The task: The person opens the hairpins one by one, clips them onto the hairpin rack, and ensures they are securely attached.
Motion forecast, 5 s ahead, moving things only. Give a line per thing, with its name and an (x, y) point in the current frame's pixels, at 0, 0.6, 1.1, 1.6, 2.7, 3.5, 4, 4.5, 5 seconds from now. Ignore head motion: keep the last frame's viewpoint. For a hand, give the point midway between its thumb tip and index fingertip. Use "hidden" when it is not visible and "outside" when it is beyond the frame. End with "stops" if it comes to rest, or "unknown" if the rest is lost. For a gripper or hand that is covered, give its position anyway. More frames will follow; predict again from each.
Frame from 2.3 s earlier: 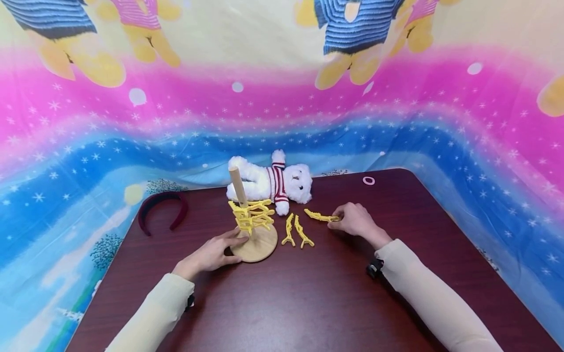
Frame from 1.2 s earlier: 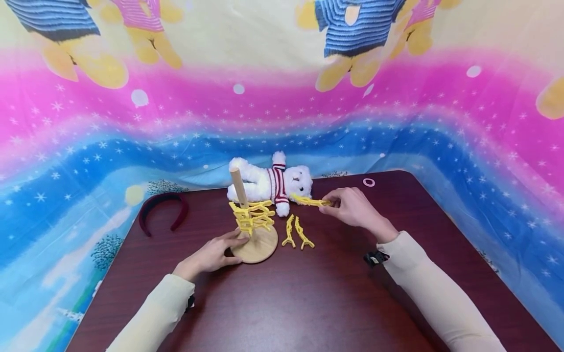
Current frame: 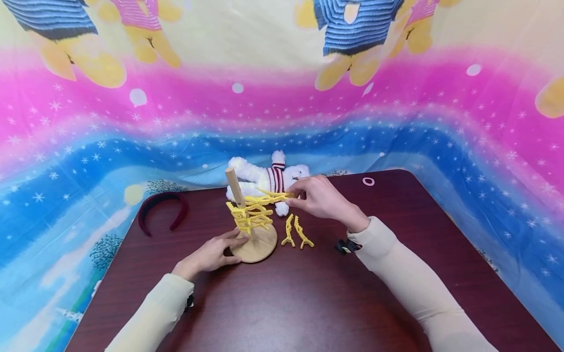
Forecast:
yellow hair clip: (271, 198) (267, 200) (247, 203) (244, 203) (248, 200) stops
right hand: (289, 200) (286, 203) (268, 201) (263, 201) (265, 196) (266, 198) (266, 197) (278, 199) (297, 209)

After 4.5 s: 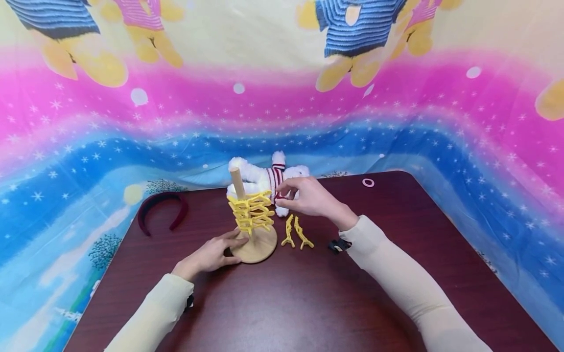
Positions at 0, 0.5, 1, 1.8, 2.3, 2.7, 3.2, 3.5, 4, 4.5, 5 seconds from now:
yellow hair clip: (301, 233) (301, 233) (301, 233) (301, 232) (303, 231) (306, 230) (308, 228) (311, 225) (311, 212) (303, 198) (288, 187)
right hand: (279, 199) (297, 209) (305, 226) (307, 242) (316, 242) (320, 242) (323, 237) (326, 232) (325, 217) (318, 202) (308, 191)

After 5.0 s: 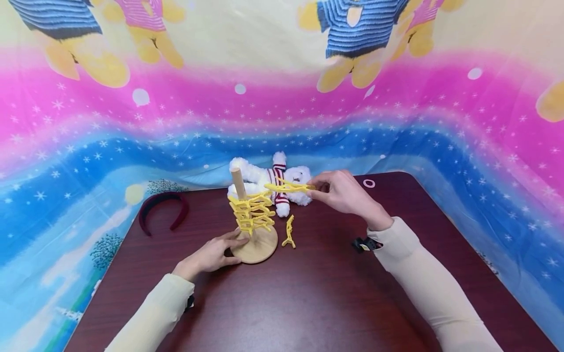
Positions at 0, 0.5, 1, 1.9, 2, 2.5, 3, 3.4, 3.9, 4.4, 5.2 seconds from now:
yellow hair clip: (289, 188) (271, 192) (252, 195) (248, 193) (248, 193) (249, 193) (244, 195) (247, 191) stops
right hand: (309, 191) (288, 195) (272, 196) (267, 194) (267, 193) (268, 194) (265, 195) (264, 192) (266, 190) (268, 189) (290, 200)

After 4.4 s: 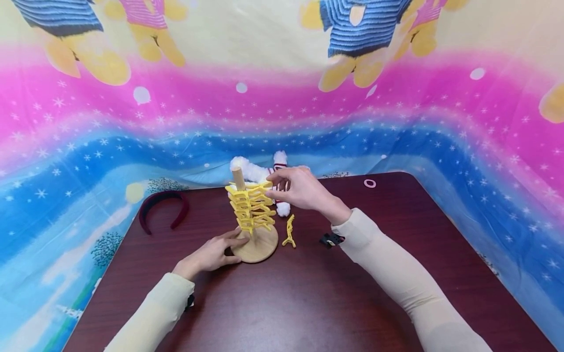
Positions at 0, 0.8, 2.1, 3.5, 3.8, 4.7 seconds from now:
right hand: (269, 188) (291, 200) (296, 242) (302, 244) (307, 242) (309, 237)

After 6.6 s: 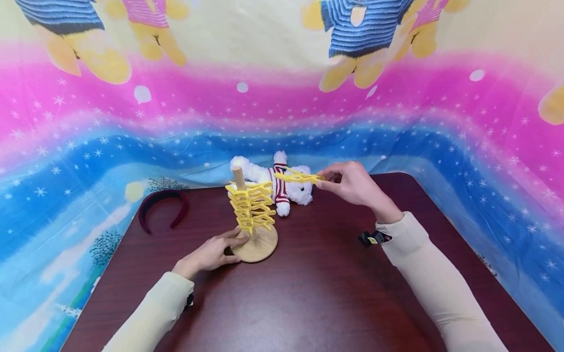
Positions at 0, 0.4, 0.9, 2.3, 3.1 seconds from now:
yellow hair clip: (297, 177) (284, 178) (267, 181) (249, 181) (249, 181)
right hand: (319, 182) (306, 181) (288, 183) (264, 182) (266, 178)

